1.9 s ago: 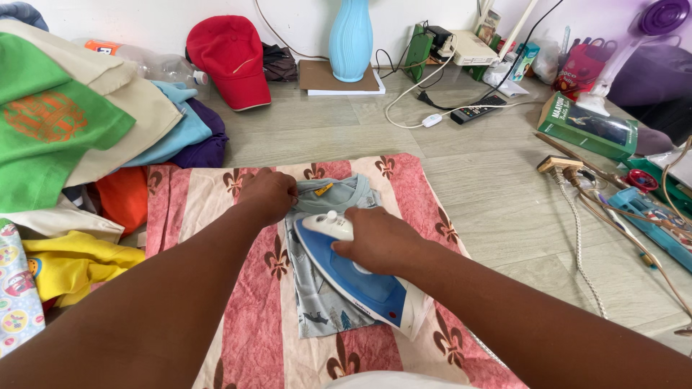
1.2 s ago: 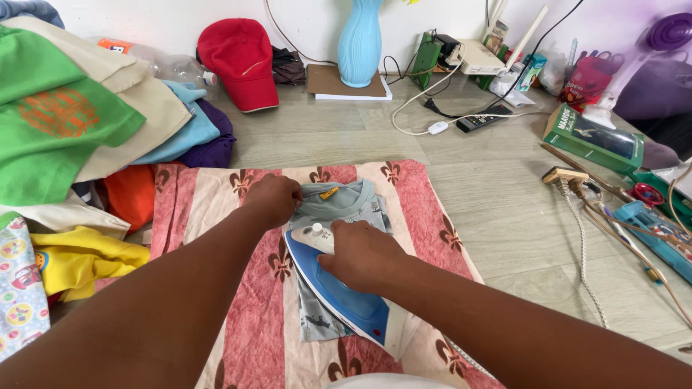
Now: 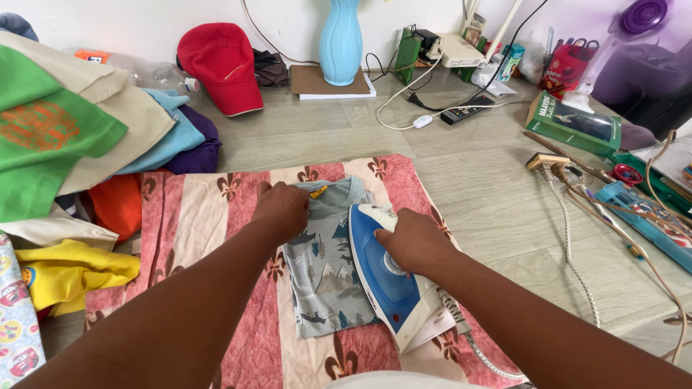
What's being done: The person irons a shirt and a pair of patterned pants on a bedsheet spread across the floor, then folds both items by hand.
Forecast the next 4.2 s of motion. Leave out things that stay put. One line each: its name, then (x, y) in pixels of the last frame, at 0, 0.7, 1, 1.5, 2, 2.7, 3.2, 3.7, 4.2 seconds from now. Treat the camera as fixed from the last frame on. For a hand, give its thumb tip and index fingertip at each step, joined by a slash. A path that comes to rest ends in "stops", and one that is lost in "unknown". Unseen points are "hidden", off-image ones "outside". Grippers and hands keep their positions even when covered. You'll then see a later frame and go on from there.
blue and white steam iron: (395, 277) (399, 262) (396, 243) (398, 245) (395, 247) (397, 261) (393, 256) stops
left hand: (305, 213)/(305, 214) (304, 207)/(303, 214) (304, 207)/(303, 213) (300, 208)/(305, 211) (306, 207)/(305, 211) (305, 208)/(305, 209) (306, 209)/(306, 211) (295, 216)/(307, 206) (300, 227)/(309, 213)
right hand: (376, 234)/(401, 231) (381, 222)/(407, 219) (379, 202)/(402, 203) (383, 204)/(404, 216) (378, 207)/(401, 213) (377, 222)/(398, 226) (375, 216)/(393, 220) (369, 213)/(386, 217) (371, 220)/(386, 218)

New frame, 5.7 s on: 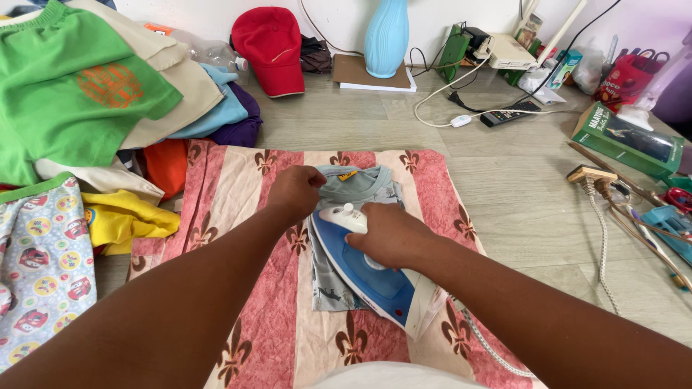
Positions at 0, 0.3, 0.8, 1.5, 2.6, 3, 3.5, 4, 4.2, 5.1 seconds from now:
blue and white steam iron: (373, 270) (368, 276) (397, 263) (450, 197) (550, 175) (557, 199) (565, 201) (608, 200) (609, 198) (600, 204)
left hand: (308, 191)/(322, 182) (305, 191)/(319, 180) (333, 194)/(321, 166) (342, 221)/(324, 196) (341, 222)/(325, 196) (340, 222)/(324, 197) (340, 223)/(325, 197) (340, 223)/(325, 198) (341, 223)/(324, 197) (347, 223)/(333, 194)
right hand: (347, 241)/(364, 223) (343, 244)/(364, 224) (379, 228)/(403, 221) (442, 171)/(460, 183) (536, 198)/(560, 186) (538, 219)/(560, 210) (553, 224)/(575, 214) (582, 223)/(618, 215) (580, 224)/(626, 224) (538, 218)/(611, 256)

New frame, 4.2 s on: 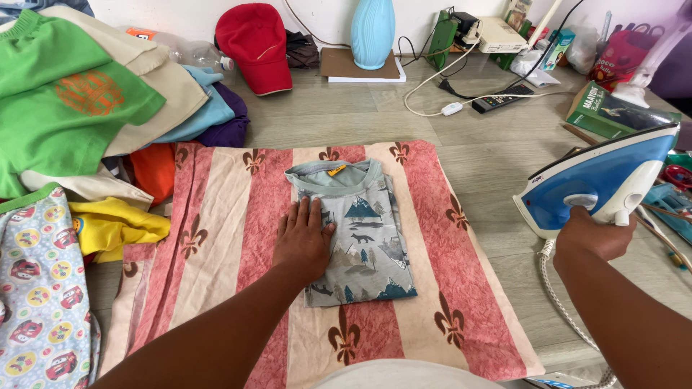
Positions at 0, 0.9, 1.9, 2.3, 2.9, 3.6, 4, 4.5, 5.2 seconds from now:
grey-blue mountain print shirt: (353, 232) (353, 232) (353, 232) (350, 234) (353, 232) (389, 196) (405, 184) (440, 164) (453, 154)
left hand: (332, 223)/(314, 198) (338, 223)/(323, 194) (323, 221)/(295, 213) (330, 218)/(310, 228) (330, 212)/(308, 195) (358, 172)/(350, 155) (380, 156)/(373, 139) (418, 136)/(414, 122) (435, 138)/(424, 109)
right hand: (574, 211)/(620, 208) (532, 206)/(606, 241) (387, 227)/(404, 234) (374, 227)/(382, 233) (374, 220)/(374, 218) (421, 179)/(415, 172) (438, 164)/(434, 157) (472, 143)/(468, 136) (490, 128)/(490, 117)

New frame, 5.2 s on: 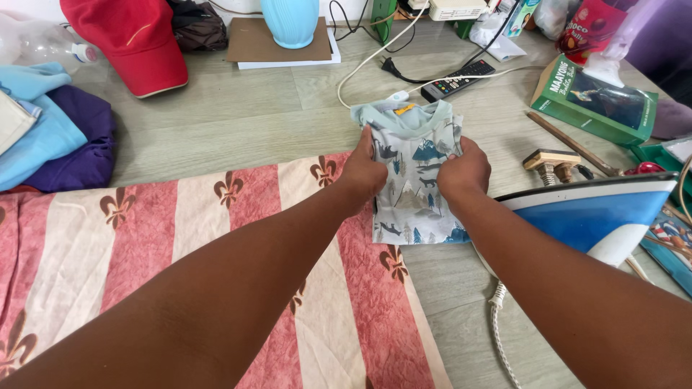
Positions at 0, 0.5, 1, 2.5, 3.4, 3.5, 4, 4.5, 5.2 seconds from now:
left hand: (378, 174)/(366, 129) (383, 194)/(381, 151) (410, 198)/(415, 167) (276, 275)/(266, 217) (110, 362)/(95, 292) (102, 365)/(85, 296) (65, 368)/(44, 303) (26, 373)/outside outside
right hand: (453, 158)/(455, 140) (453, 162)/(461, 142) (422, 174)/(439, 152) (291, 251)/(316, 207) (143, 339)/(160, 278) (137, 342)/(148, 280) (82, 359)/(100, 292) (42, 365)/(50, 296) outside/(2, 295)

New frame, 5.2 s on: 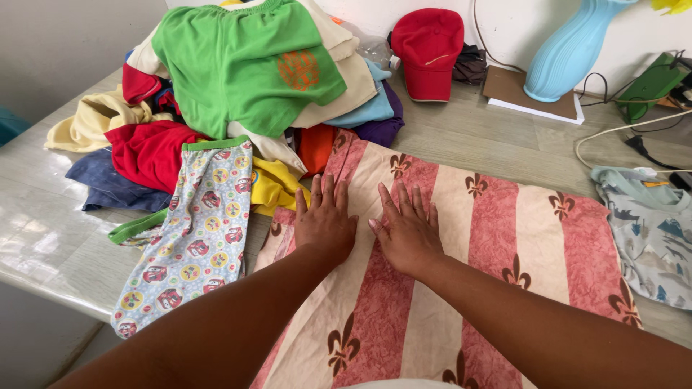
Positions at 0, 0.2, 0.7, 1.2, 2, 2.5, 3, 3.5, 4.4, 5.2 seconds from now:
cartoon patterned pants with green trim: (195, 232) (195, 232) (195, 232) (168, 220) (228, 233) (297, 263) (377, 262) (454, 270) (521, 299) (562, 294)
left hand: (355, 217)/(340, 179) (349, 214)/(333, 176) (312, 210)/(295, 170) (259, 204)/(246, 163) (347, 186)/(348, 141) (414, 208)/(430, 180) (420, 235)/(428, 224) (451, 260)/(457, 234) (448, 241)/(438, 229) (459, 247)/(441, 235)
right hand: (370, 222)/(382, 185) (364, 221)/(374, 184) (346, 220)/(357, 182) unknown

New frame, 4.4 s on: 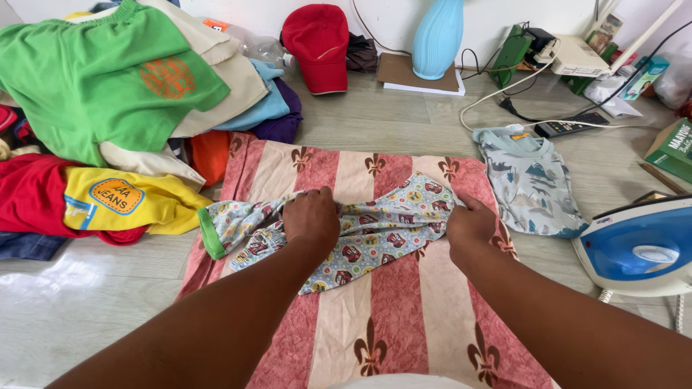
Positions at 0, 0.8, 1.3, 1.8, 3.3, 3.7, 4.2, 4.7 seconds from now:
cartoon patterned pants with green trim: (341, 236) (355, 222) (362, 223) (367, 225) (374, 231) (373, 225) (385, 227) (383, 244)
left hand: (333, 210)/(323, 202) (338, 213)/(323, 206) (348, 225)/(342, 199) (362, 274)/(362, 246) (328, 222)/(321, 206) (313, 204)/(300, 205) (301, 186)/(301, 182) (345, 180)/(346, 173)
right hand: (455, 210)/(462, 192) (432, 200)/(454, 178) (471, 191)/(469, 177) (488, 202)/(487, 201) (439, 200)/(451, 175) (351, 265)/(353, 246) (331, 286)/(325, 277) (365, 212)/(362, 206)

